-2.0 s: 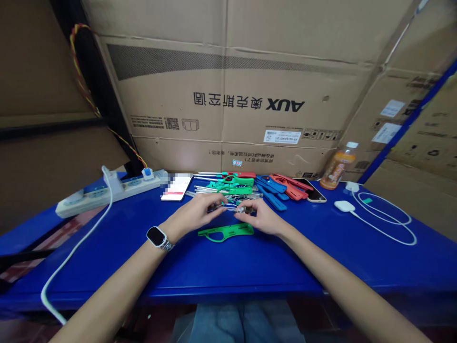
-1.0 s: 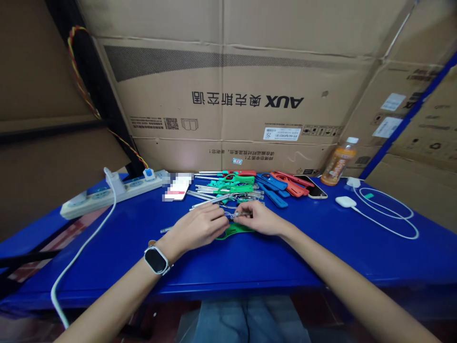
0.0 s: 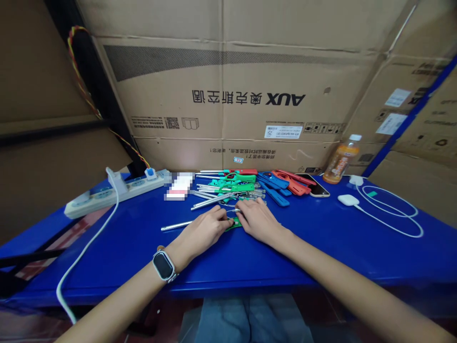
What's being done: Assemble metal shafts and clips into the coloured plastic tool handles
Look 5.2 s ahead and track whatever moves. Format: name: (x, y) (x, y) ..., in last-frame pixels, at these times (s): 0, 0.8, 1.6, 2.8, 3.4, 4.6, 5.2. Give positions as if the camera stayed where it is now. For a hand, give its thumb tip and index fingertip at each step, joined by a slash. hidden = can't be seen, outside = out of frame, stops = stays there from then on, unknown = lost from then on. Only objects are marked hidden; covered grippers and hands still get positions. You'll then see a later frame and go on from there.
left hand: (230, 225)/(231, 228) (228, 223)/(235, 225) (225, 221)/(231, 224) (224, 232)/(233, 232) (231, 229)/(235, 228) (237, 220)/(238, 218) (234, 214)/(238, 216)
right hand: (238, 213)/(237, 213) (239, 211)/(237, 212) (238, 212)/(237, 212) (235, 212)/(233, 211) (236, 212)/(233, 211) (244, 219)/(241, 219) (245, 220)/(242, 219)

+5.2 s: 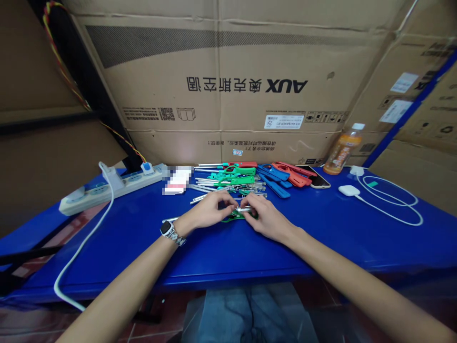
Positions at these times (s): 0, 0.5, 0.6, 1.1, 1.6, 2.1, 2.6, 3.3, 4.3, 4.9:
green plastic handle shell: (235, 216) (235, 216) (235, 216) (235, 216) (235, 216) (235, 218) (237, 217) (238, 215) (237, 215) (244, 215)
left hand: (234, 207)/(239, 209) (236, 215)/(238, 210) (237, 215)/(237, 211) (237, 205)/(235, 210) (237, 212)/(236, 211) (239, 213)/(235, 217) (241, 213)/(236, 217) (235, 219)/(233, 212) stops
right hand: (245, 213)/(242, 212) (244, 212)/(242, 211) (244, 212)/(242, 211) (245, 212)/(243, 212) (245, 213)/(243, 211) (244, 215)/(243, 212) (243, 214)/(242, 213) (244, 214)/(242, 211) (244, 214)/(239, 214) (255, 222)/(249, 220)

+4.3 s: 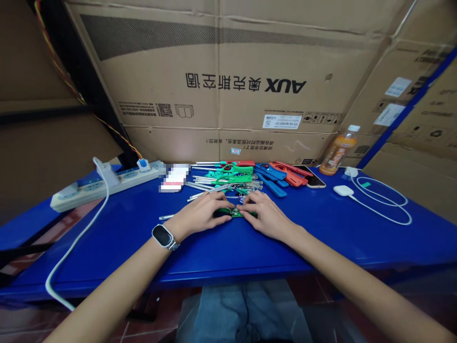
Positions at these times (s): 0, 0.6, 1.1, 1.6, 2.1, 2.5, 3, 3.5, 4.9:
green plastic handle shell: (234, 213) (242, 213) (232, 212) (225, 214) (227, 213) (227, 213) (227, 214) (227, 214) (239, 213)
metal shaft: (168, 217) (171, 217) (167, 216) (165, 215) (165, 215) (167, 215) (171, 211) (163, 219) (204, 211)
left hand: (232, 218)/(236, 209) (232, 217)/(239, 209) (220, 206)/(225, 208) (220, 207)/(220, 210) (217, 209)/(219, 214) (217, 212)/(223, 212) (214, 215)/(225, 212) (214, 214)/(222, 217) (217, 210)/(218, 211)
right hand: (242, 213)/(236, 212) (252, 220)/(246, 219) (241, 208)/(240, 208) (232, 208)/(228, 211) (233, 208)/(229, 210) (234, 207)/(231, 211) (236, 209)/(231, 211) (238, 209)/(233, 212) (238, 193)/(237, 196)

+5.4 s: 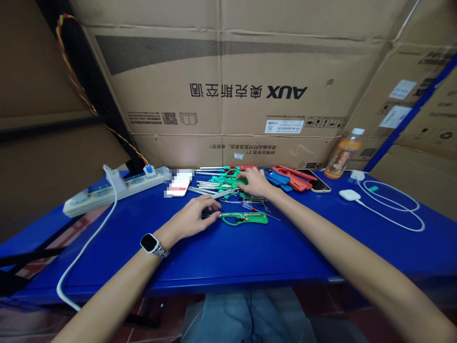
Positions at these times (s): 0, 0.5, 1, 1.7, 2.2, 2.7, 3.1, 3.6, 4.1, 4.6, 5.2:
metal shaft: (207, 215) (214, 216) (214, 216) (214, 216) (214, 216) (214, 216) (214, 216) (182, 217) (181, 218) (181, 217) (180, 221)
small teal clip: hidden (247, 193) (245, 196) (236, 199) (232, 212) (233, 217) (235, 217) (235, 215) stops
left hand: (219, 214)/(221, 212) (227, 196)/(228, 198) (230, 198)/(233, 199) (232, 197)/(233, 199) (230, 209)/(234, 211) (229, 213)/(233, 216) (231, 214)/(235, 217) (232, 215)/(233, 215) (230, 220)/(231, 224) stops
right hand: (237, 185)/(237, 180) (242, 196)/(246, 196) (244, 195)/(243, 195) (237, 198)/(238, 198) (240, 207)/(239, 210) (243, 214)/(242, 217) (244, 214)/(244, 218) (235, 218)/(237, 215) (238, 216)/(236, 217) stops

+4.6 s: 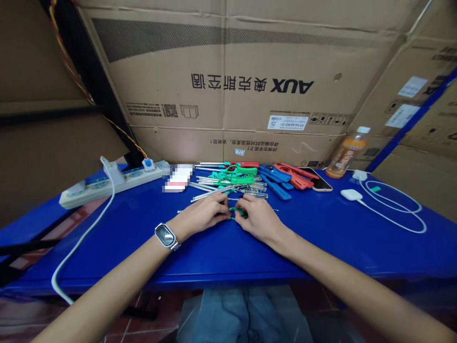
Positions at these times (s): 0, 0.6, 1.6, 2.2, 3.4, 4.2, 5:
green plastic handle shell: (238, 212) (235, 212) (247, 211) (247, 211) (240, 213) (240, 214) (244, 194)
metal shaft: (180, 212) (178, 216) (218, 210) (218, 210) (212, 210) (181, 200) (211, 163)
green plastic handle cover: hidden hidden (238, 175) (249, 194) (241, 209) (241, 210) (245, 192)
left hand: (229, 217)/(231, 219) (229, 216)/(231, 219) (219, 198)/(226, 202) (228, 192)/(224, 192) (221, 214)/(227, 209) (223, 211)/(221, 208) (220, 181)/(218, 175)
right hand: (238, 211)/(237, 211) (237, 211)/(237, 212) (240, 183)/(241, 179) (252, 199)/(251, 195) (247, 216)/(242, 206) (248, 221)/(245, 209) (246, 200)/(258, 209)

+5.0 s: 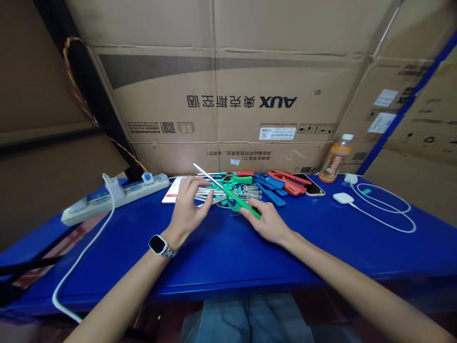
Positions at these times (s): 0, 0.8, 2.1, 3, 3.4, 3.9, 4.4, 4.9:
green plastic handle shell: (239, 203) (224, 212) (224, 215) (231, 221) (235, 221) (235, 221) (242, 217) (238, 223)
metal shaft: (207, 175) (203, 167) (196, 168) (167, 227) (167, 228) (168, 230) (168, 232) (171, 232)
green plastic handle cover: (240, 201) (225, 210) (225, 213) (231, 218) (235, 219) (235, 219) (242, 215) (238, 220)
translucent purple insert: hidden hidden hidden hidden (243, 206) (243, 197) (269, 182) (263, 178)
left hand: (215, 192)/(214, 186) (219, 178)/(223, 187) (214, 177)/(215, 189) (234, 224)/(232, 212) (231, 225)/(230, 219) (233, 223)/(232, 215) (252, 220)/(248, 215) (252, 209)/(250, 212)
right hand: (241, 209)/(253, 217) (220, 210)/(229, 218) (234, 217)/(234, 213) (235, 223)/(233, 218) (241, 207)/(238, 208) (240, 205)/(240, 204) (265, 185)/(269, 183) (258, 180)/(259, 179)

